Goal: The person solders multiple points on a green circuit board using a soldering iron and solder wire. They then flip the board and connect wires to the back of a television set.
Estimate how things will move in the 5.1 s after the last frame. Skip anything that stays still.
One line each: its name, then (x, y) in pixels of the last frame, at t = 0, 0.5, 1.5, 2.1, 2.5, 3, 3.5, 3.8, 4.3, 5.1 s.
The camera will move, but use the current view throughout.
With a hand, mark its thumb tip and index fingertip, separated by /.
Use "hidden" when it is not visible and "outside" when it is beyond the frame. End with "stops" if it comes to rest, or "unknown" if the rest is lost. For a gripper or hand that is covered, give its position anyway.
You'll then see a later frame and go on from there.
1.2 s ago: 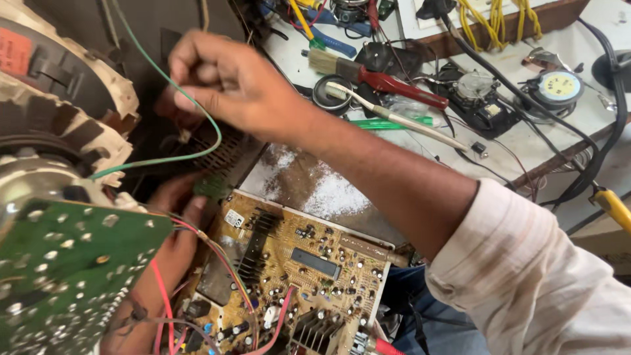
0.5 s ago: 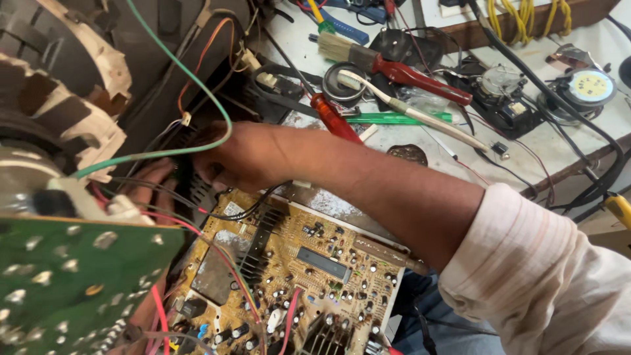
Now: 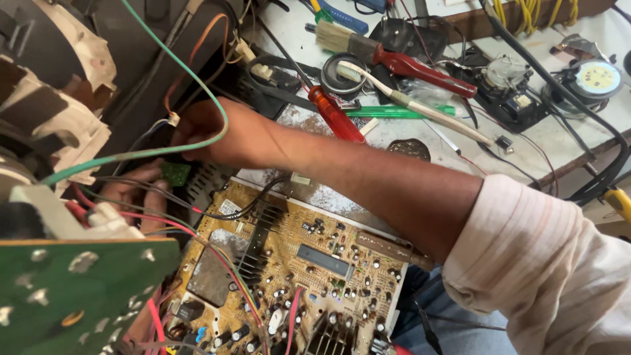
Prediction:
small green circuit board: (175, 174) (181, 166) (171, 161) hidden hidden hidden hidden hidden hidden hidden
orange wire with white connector: (189, 59) (189, 59) (205, 98) (223, 87) (198, 64) (203, 86) (183, 93) (196, 94) (208, 97) (205, 89)
left hand: (157, 193)/(142, 182) (159, 196)/(142, 183) (156, 193)/(135, 175) (149, 197)/(128, 174) (139, 195)/(116, 168) (141, 198)/(118, 166) (144, 196)/(118, 163) (144, 198)/(116, 162) (149, 191)/(124, 161) (166, 179)/(141, 149)
right hand: (188, 157)/(184, 153) (188, 152)/(181, 141) (215, 152)/(176, 154) (201, 143)/(201, 139) (195, 136)/(203, 128) (193, 148)/(198, 142) (166, 162)/(162, 150) (159, 165)/(139, 148) (179, 152)/(164, 144) (197, 146)/(183, 139)

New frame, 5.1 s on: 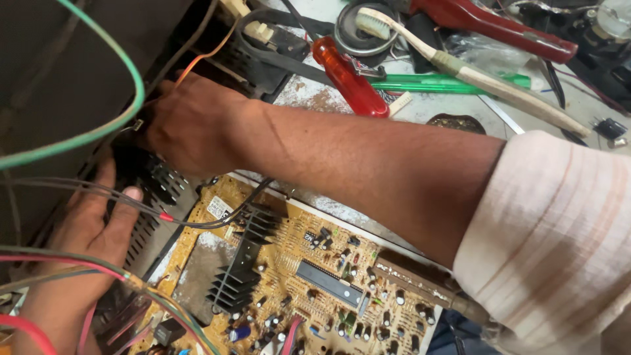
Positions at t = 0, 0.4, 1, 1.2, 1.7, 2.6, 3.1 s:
orange wire with white connector: (189, 67) (205, 71) (208, 71) (202, 66) hidden hidden hidden
left hand: (136, 192)/(106, 148) (141, 188)/(107, 153) (144, 183)/(106, 150) (136, 190)/(98, 155) outside/(21, 309) outside outside
right hand: (176, 149)/(159, 137) (161, 150)/(147, 120) (175, 144)/(163, 116) (176, 149)/(161, 122) (78, 342)/(48, 308) (390, 340)/(343, 290) outside/(513, 333)

